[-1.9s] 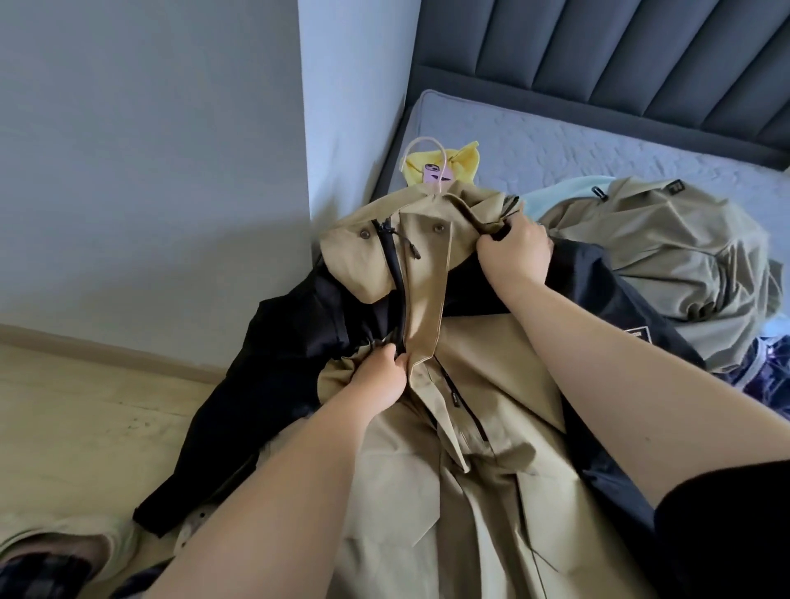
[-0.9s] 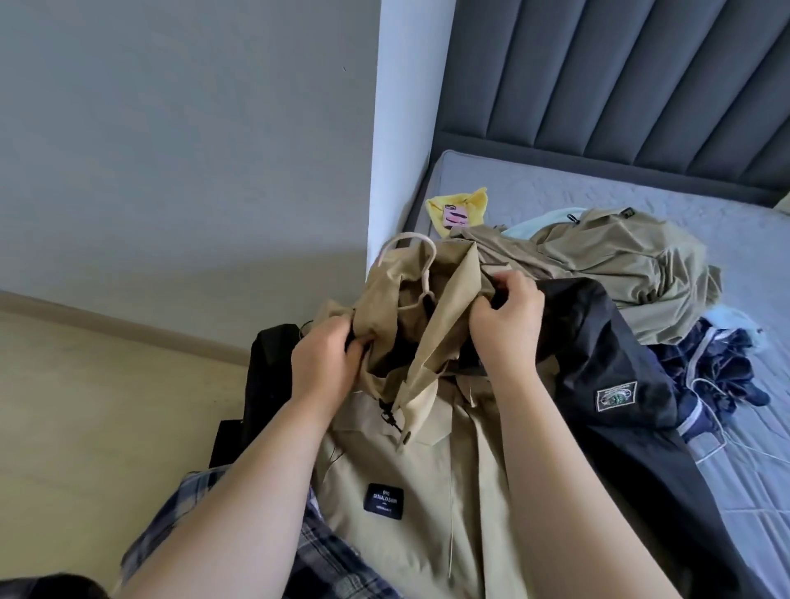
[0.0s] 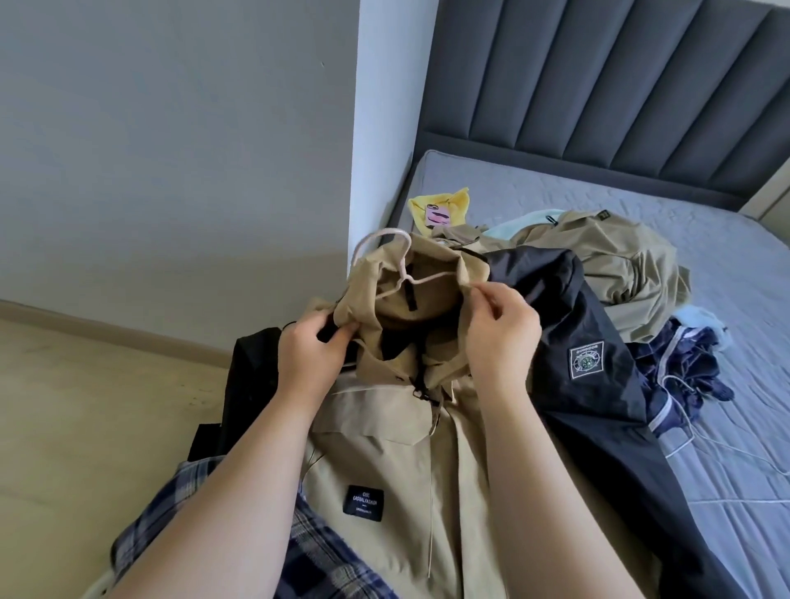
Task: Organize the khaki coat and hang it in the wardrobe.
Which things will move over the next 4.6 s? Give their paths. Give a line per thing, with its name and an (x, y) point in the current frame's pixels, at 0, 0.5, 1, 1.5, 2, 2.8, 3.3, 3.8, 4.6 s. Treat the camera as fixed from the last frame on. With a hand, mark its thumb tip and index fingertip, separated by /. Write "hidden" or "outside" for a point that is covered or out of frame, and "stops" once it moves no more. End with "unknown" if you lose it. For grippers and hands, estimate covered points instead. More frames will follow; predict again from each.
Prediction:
khaki and black coat: (438, 426) (428, 412) (277, 187) outside outside outside outside outside outside
pale pink hanger: (405, 274) (423, 241) hidden hidden hidden hidden hidden hidden hidden
left hand: (351, 319)/(347, 330) (355, 290)/(329, 316) outside unknown
right hand: (480, 290)/(478, 279) (484, 283)/(476, 251) outside outside outside outside outside outside unknown

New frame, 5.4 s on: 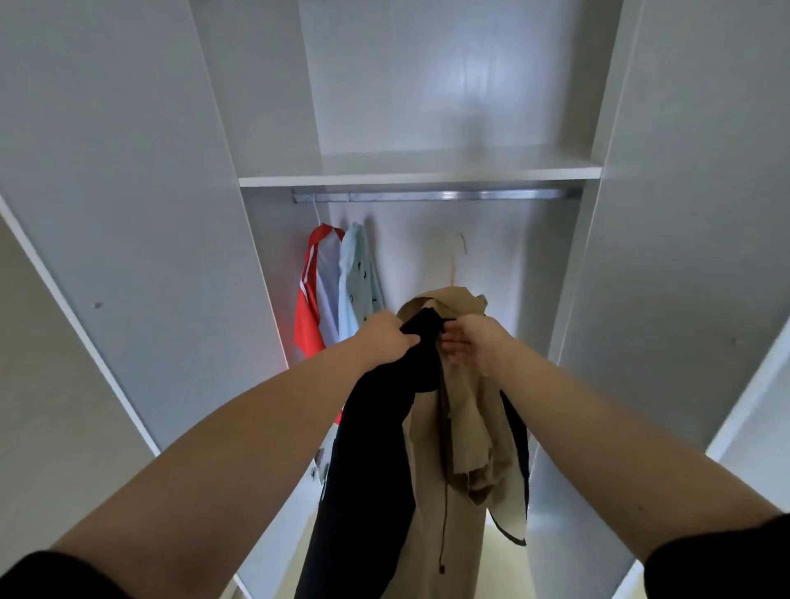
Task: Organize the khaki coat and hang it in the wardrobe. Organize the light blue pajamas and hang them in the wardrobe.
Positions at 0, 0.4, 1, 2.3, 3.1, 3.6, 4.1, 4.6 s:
khaki and black coat: (420, 445) (397, 384) (393, 348) (391, 324) (391, 324) hidden hidden hidden
pale pink hanger: (452, 279) (402, 227) (376, 197) (395, 211) hidden hidden hidden hidden
left hand: (416, 335)/(400, 347) (394, 273)/(385, 282) (381, 236)/(374, 245) (467, 328)/(464, 290) outside unknown
right hand: (451, 328)/(439, 329) (418, 279)/(415, 285) (398, 261)/(402, 263) (500, 314)/(510, 291) outside unknown

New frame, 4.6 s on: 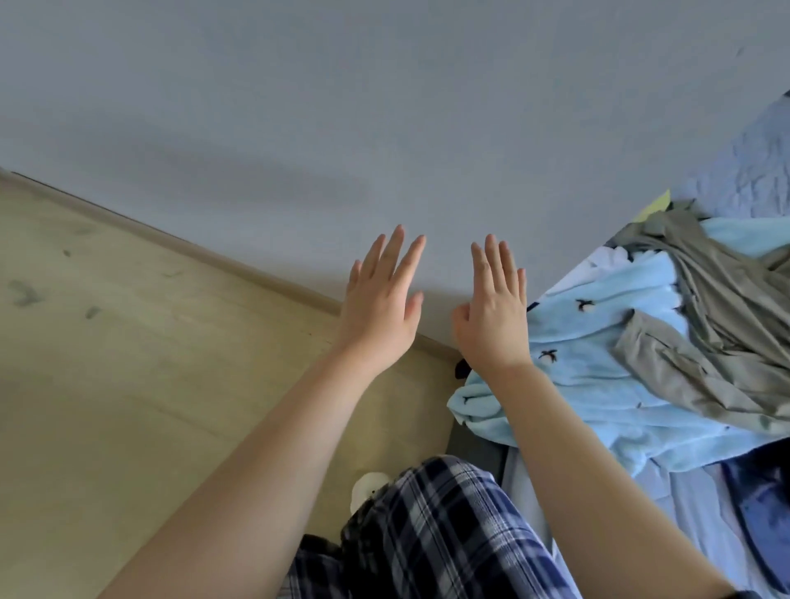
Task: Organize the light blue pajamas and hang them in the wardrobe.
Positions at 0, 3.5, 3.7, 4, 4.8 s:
light blue fleece pajama top: (592, 364) hidden (471, 338) (501, 345) (532, 367)
olive khaki trousers: (722, 321) (722, 321) (722, 321) (653, 359) (695, 381)

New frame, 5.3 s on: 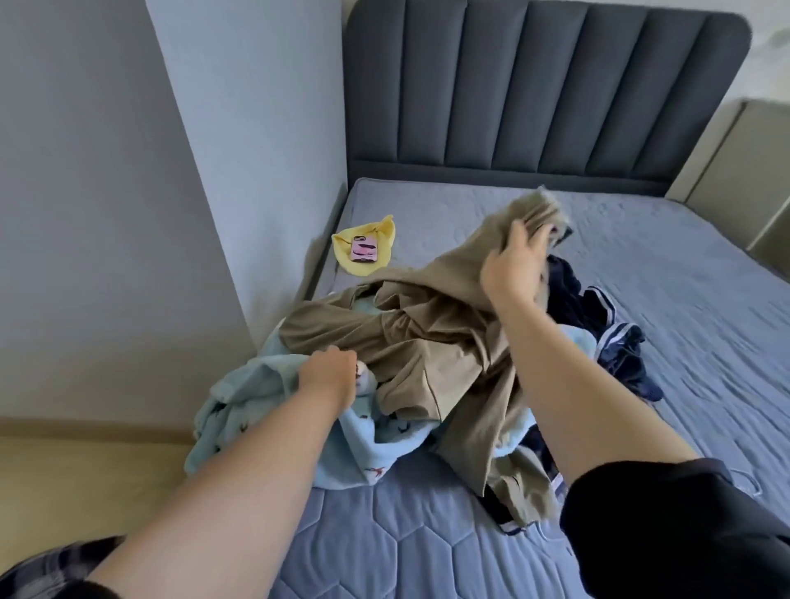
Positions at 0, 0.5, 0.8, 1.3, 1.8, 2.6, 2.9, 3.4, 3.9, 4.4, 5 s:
light blue fleece pajama top: (309, 414) (321, 395) (323, 393) (319, 388) (300, 405) (77, 385) (177, 400) (208, 396) (242, 406) (257, 413) (244, 405)
olive khaki trousers: (457, 327) (484, 338) (492, 351) (492, 351) (492, 351) (492, 351) (492, 351) (392, 394) (413, 365) (418, 378) outside
left hand: (343, 375)/(345, 363) (347, 374)/(349, 367) (344, 380)/(346, 366) (335, 426)/(330, 375) (255, 443)/(261, 430) (90, 412)/(116, 407) (196, 402)/(188, 398) (221, 421)/(214, 427) (226, 432)/(211, 438) (234, 427)/(222, 424) (225, 420)/(231, 408)
right hand: (506, 245)/(518, 222) (496, 323)/(486, 311) (472, 288)/(470, 232) (431, 374)/(430, 346) (317, 484)/(338, 412) (64, 337)/(64, 350) (227, 402)/(257, 385) (327, 427)/(326, 423) (428, 325)/(468, 291) (435, 397)/(445, 373) (263, 457)/(272, 398)

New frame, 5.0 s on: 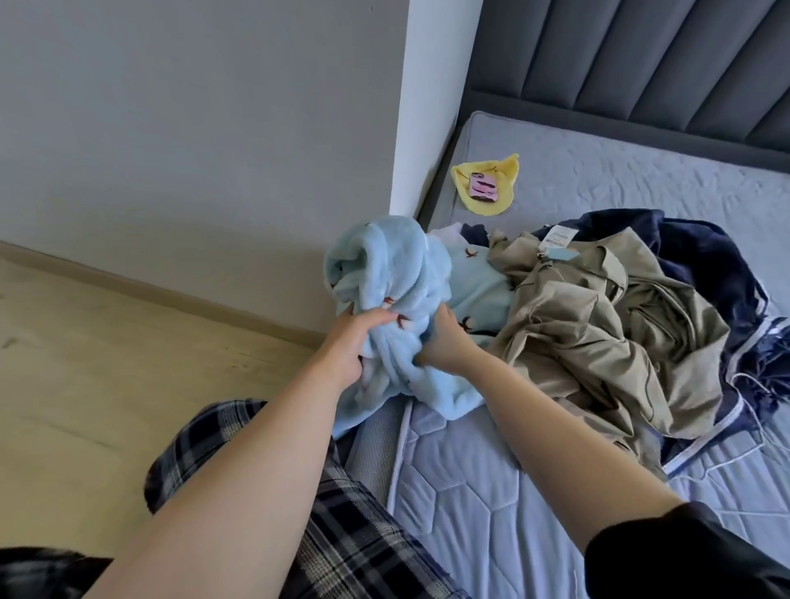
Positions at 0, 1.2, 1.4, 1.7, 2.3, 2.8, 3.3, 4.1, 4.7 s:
light blue fleece pajama top: (401, 309) outside hidden hidden outside outside outside (39, 24) (69, 43)

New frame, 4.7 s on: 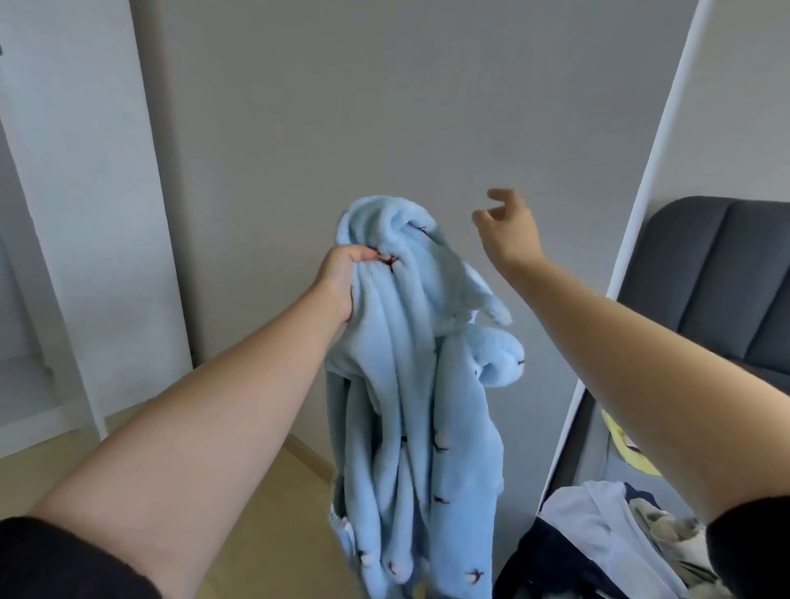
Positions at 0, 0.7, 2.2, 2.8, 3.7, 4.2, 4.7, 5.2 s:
light blue fleece pajama top: (413, 383) (390, 386) (414, 414) (378, 472) (357, 527) (357, 537) stops
left hand: (381, 260)/(392, 260) (323, 285)/(325, 287) (355, 310)/(364, 293) (345, 366)/(357, 360) (311, 434)/(328, 410) (325, 443)/(347, 420) (332, 446)/(347, 430) (314, 444)/(319, 443)
right hand: (480, 219)/(488, 197) (480, 265)/(473, 260) (475, 382)/(460, 353) (395, 419)/(399, 392) (377, 463)/(392, 445) (376, 486)/(396, 494) (386, 466)/(383, 437) (442, 441)/(435, 435)

